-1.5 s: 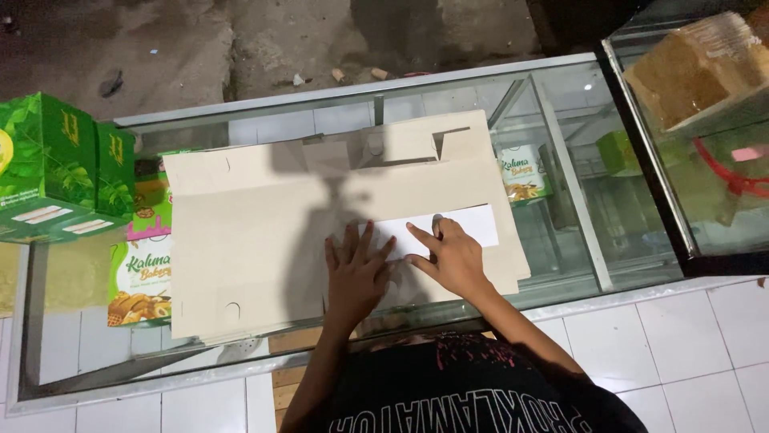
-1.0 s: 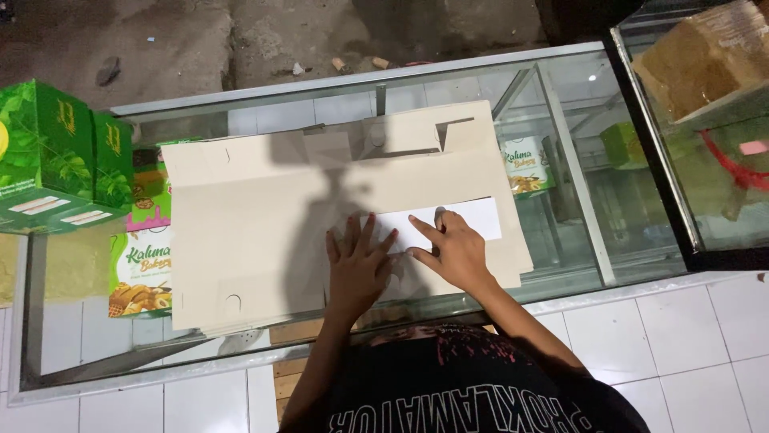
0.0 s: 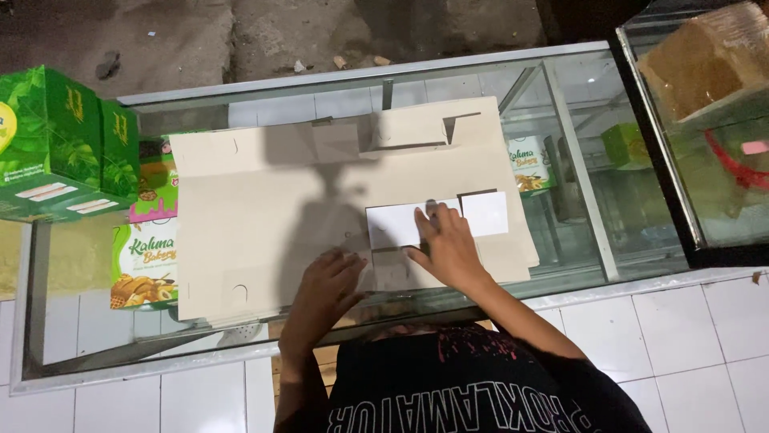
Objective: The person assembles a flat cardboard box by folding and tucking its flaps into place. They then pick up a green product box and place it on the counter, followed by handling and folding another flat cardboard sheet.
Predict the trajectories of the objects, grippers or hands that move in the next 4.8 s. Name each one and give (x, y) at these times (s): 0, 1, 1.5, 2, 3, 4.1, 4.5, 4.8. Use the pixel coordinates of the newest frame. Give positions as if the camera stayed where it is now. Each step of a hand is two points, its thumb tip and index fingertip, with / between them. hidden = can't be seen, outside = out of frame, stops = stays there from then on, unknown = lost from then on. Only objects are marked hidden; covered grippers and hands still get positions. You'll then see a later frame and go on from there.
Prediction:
flat cardboard box blank with green and white printed side: (348, 206) (369, 192) (380, 188) (379, 188) (381, 187) (400, 191) (413, 191) (445, 174)
left hand: (367, 295)/(364, 258) (357, 241)/(354, 237) (377, 250)/(368, 222) (379, 249)/(369, 221) (371, 290)/(362, 253) (327, 285)/(338, 258) (307, 290)/(316, 279) (373, 306)/(383, 281)
right hand: (405, 254)/(419, 212) (402, 238)/(402, 228) (397, 248)/(391, 227) (397, 249)/(392, 227) (396, 248)/(391, 222) (392, 242)/(393, 220) (413, 208)/(411, 190) (464, 221)/(460, 207)

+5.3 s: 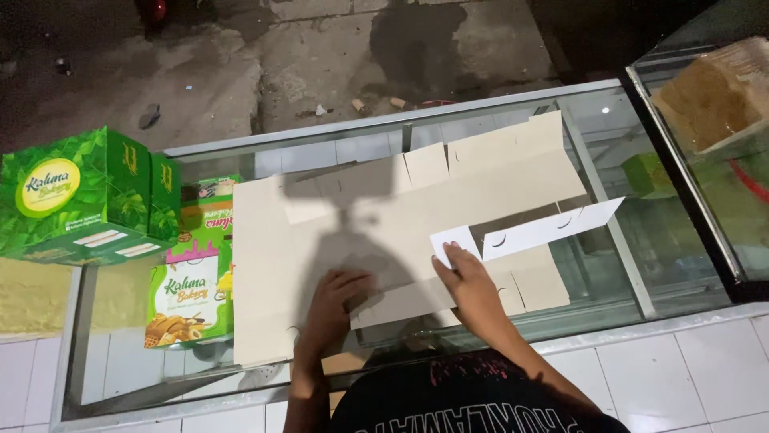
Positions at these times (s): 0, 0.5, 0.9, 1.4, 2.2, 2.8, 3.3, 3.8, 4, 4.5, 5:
left hand: (367, 297)/(375, 283) (364, 298)/(372, 279) (371, 295)/(359, 261) (372, 296)/(379, 263) (376, 292)/(379, 263) (379, 319)/(375, 268) (352, 343)/(354, 309) (321, 295)/(292, 269) (323, 294)/(321, 278) (345, 300)/(328, 270) (340, 312)/(331, 290)
right hand: (463, 288)/(435, 259) (450, 294)/(427, 280) (429, 274)/(432, 263) (433, 273)/(418, 259) (424, 281)/(413, 267) (425, 280)/(414, 265) (424, 282)/(414, 266) (424, 281)/(415, 264) (424, 281)/(414, 263) (421, 281)/(413, 263) (409, 289)/(409, 264)

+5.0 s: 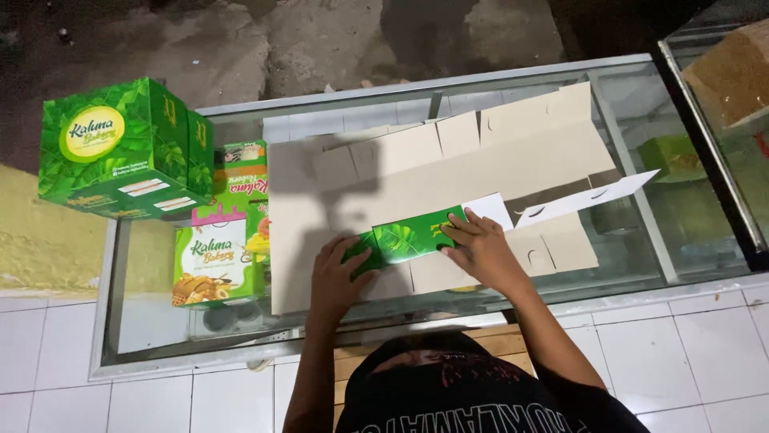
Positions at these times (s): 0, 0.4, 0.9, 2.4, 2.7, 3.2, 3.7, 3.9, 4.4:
flat cardboard box blank with green and white printed side: (459, 182) (466, 176) (469, 184) (455, 184) (449, 186) (435, 193) stops
left hand: (376, 276)/(366, 255) (375, 269)/(376, 245) (379, 267)/(360, 252) (340, 244)/(306, 226) (333, 248)/(297, 233) (323, 253)/(292, 235) (321, 249)/(298, 236) (317, 250)/(294, 237) (314, 250)/(298, 237)
right hand: (445, 254)/(444, 230) (421, 262)/(435, 224) (426, 260)/(435, 230) (444, 301)/(428, 266) (442, 316)/(426, 282) (480, 319)/(454, 279) (574, 265)/(588, 223) (624, 254)/(667, 217) (611, 233)/(651, 204)

